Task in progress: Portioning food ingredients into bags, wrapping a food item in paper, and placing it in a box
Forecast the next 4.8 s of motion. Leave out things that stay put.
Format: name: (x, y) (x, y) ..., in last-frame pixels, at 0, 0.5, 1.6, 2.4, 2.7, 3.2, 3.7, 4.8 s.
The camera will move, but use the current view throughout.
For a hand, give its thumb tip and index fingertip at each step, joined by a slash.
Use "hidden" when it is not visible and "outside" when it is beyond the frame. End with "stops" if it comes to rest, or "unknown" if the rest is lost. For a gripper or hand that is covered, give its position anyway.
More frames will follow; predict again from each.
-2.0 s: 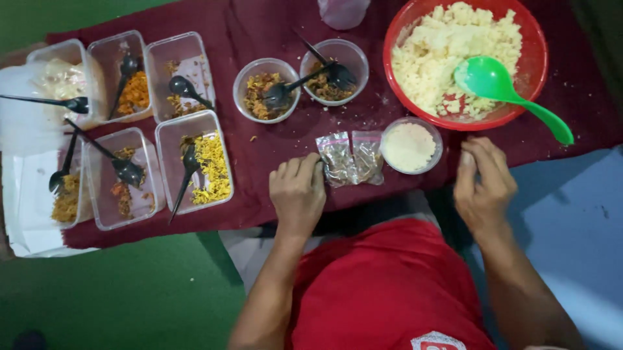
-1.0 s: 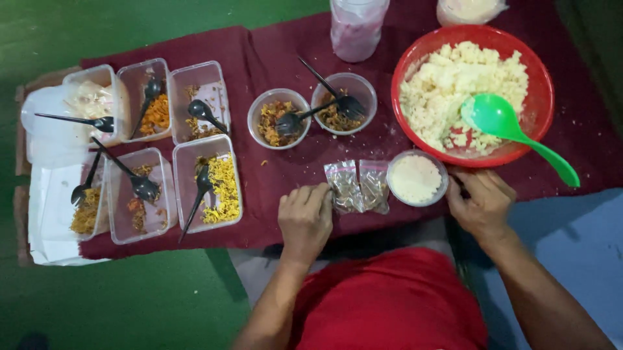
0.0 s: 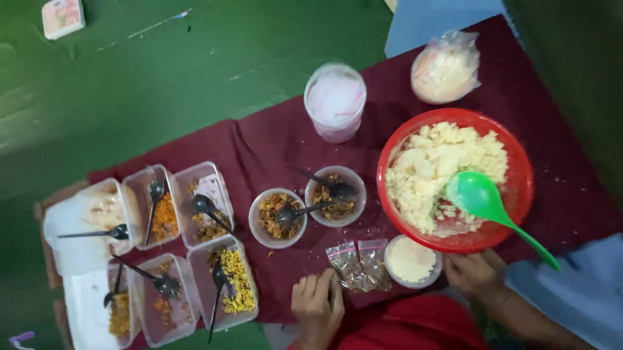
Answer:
small zip bags of brown food: (359, 266) (359, 266) (359, 266) (354, 269) (352, 271) (349, 270) (334, 275) (336, 280)
left hand: (333, 276)/(332, 272) (340, 284)/(338, 278) (345, 288)/(335, 275) (342, 280)/(336, 269) (341, 280)/(337, 268) (343, 286)/(336, 272) (355, 307)/(326, 267) (355, 288)/(354, 281)
right hand: (446, 252)/(445, 250) (444, 253)/(435, 251) (393, 274)/(391, 263) (365, 266)/(365, 258) (350, 266)/(350, 258) (343, 257)/(348, 247) (341, 261)/(342, 257) (338, 277)/(335, 265)

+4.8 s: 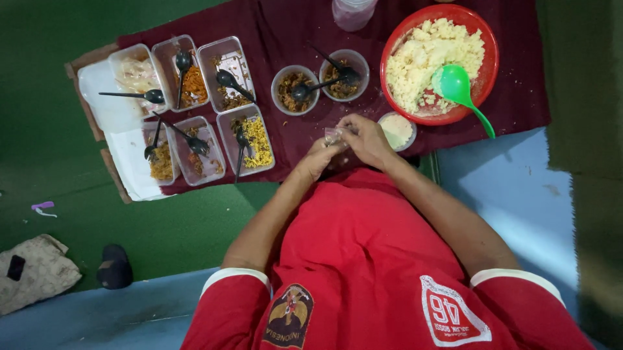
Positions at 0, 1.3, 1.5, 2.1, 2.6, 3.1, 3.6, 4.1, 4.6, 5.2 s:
small zip bags of brown food: (335, 140) (360, 126) (359, 130) (395, 146) outside outside outside outside outside outside
clear round plastic cup: (396, 131) (391, 135) (394, 141) (457, 174) outside outside outside outside outside outside
round molded rice portion: (395, 131) (390, 136) (392, 142) (455, 173) outside outside outside outside outside outside
left hand: (348, 146)/(347, 144) (365, 131)/(363, 136) (363, 136)/(362, 138) (399, 149)/(395, 154) (614, 177)/(609, 167) outside outside outside outside outside
right hand: (339, 131)/(337, 124) (394, 129)/(395, 131) (400, 128)/(390, 133) (460, 152)/(430, 146) outside outside outside outside outside outside

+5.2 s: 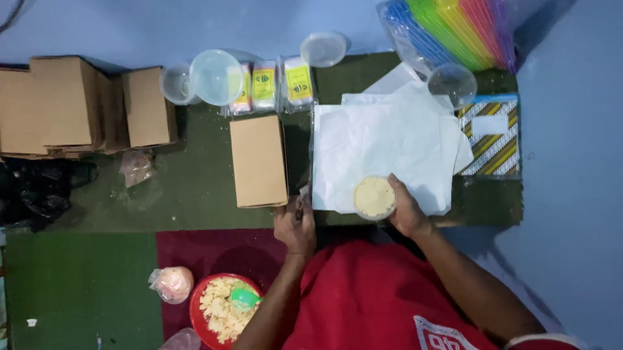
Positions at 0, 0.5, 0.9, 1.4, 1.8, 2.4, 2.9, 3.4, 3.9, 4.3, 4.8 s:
clear round plastic cup: (375, 197) (376, 194) (379, 194) (390, 202) (391, 189) (394, 189) (395, 188) (446, 182) (391, 174) (387, 170) (386, 169)
round molded rice portion: (375, 196) (376, 193) (379, 193) (389, 201) (391, 188) (394, 188) (395, 187) (446, 181) (389, 174) (385, 169) (385, 169)
left hand: (304, 197)/(300, 200) (308, 200)/(300, 196) (307, 200)/(299, 196) (307, 205)/(299, 197) (307, 207)/(296, 197) (311, 221)/(298, 209) (360, 222)/(356, 199) (349, 212)/(347, 197) (347, 212)/(347, 198) (344, 211)/(347, 198) (369, 201)/(358, 176)
right hand: (391, 176)/(370, 181) (390, 169)/(372, 178) (393, 168)/(375, 177) (406, 176)/(384, 183) (415, 167)/(389, 174) (420, 166)/(390, 174) (420, 163)/(391, 171) (483, 168)/(452, 165) (371, 189)/(396, 159) (372, 185)/(393, 155) (382, 186)/(396, 155)

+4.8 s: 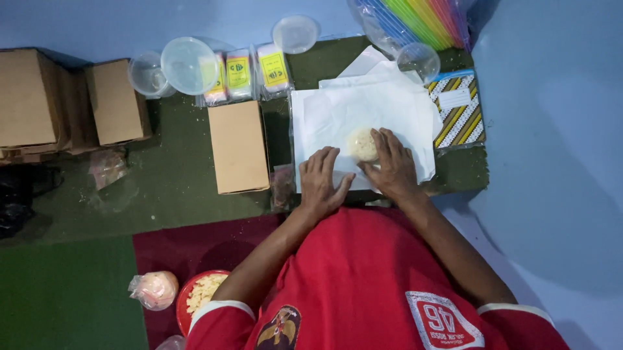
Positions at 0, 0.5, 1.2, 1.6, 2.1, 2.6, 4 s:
left hand: (352, 174)/(339, 151) (356, 175)/(340, 141) (362, 179)/(345, 139) (366, 166)/(343, 135) (360, 167)/(343, 138) (354, 169)/(346, 138) (354, 169)/(346, 139)
right hand: (362, 162)/(372, 130) (359, 163)/(374, 124) (358, 165)/(376, 128) (368, 153)/(392, 113) (359, 155)/(370, 122) (353, 163)/(354, 128) (341, 171)/(355, 132)

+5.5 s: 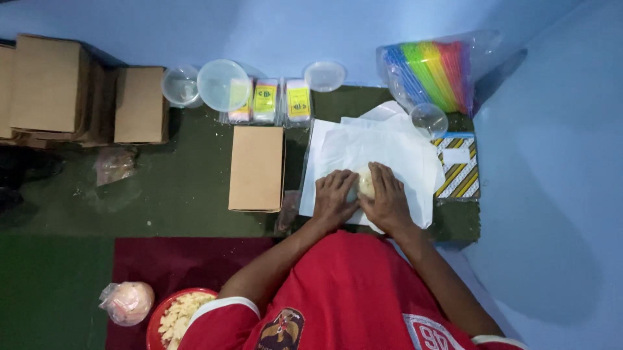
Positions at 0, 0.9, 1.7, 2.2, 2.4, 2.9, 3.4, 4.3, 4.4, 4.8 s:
clear round plastic cup: (368, 183) (374, 181) (368, 183) (357, 190) (367, 184) (368, 183) (366, 182) (362, 187) (361, 189) (366, 184)
left hand: (361, 199)/(358, 175) (362, 201)/(357, 176) (362, 200)/(357, 174) (356, 203)/(356, 176) (355, 200)/(354, 176) (343, 192)/(354, 173) stops
right hand: (361, 194)/(370, 163) (362, 190)/(388, 158) (359, 193)/(372, 162) (350, 202)/(356, 171) (359, 203)/(366, 165) (361, 198)/(371, 161) (355, 194)/(375, 163) (352, 198)/(364, 169) (349, 200)/(361, 169) (361, 199)/(371, 166)

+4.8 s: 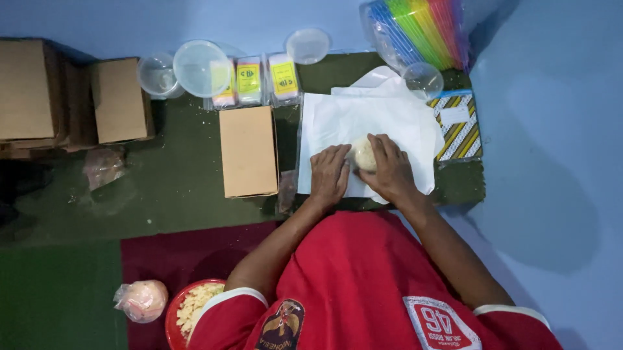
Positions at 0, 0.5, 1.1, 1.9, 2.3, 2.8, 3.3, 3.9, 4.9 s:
clear round plastic cup: (365, 155) (366, 155) (392, 153) (454, 128) (464, 120) stops
left hand: (345, 163)/(351, 146) (346, 162)/(350, 146) (346, 159)/(348, 145) (346, 161)/(350, 146) (347, 160)/(351, 147) (347, 160)/(351, 148) (352, 163)/(351, 146) (352, 178)/(354, 166) (346, 176)/(346, 175)
right hand: (361, 171)/(369, 135) (359, 170)/(370, 136) (420, 145)/(382, 141) (488, 126)/(442, 123) (482, 117)/(457, 126) (479, 134)/(483, 141) (392, 196)/(396, 181) (380, 196)/(382, 189) (390, 179)/(392, 176)

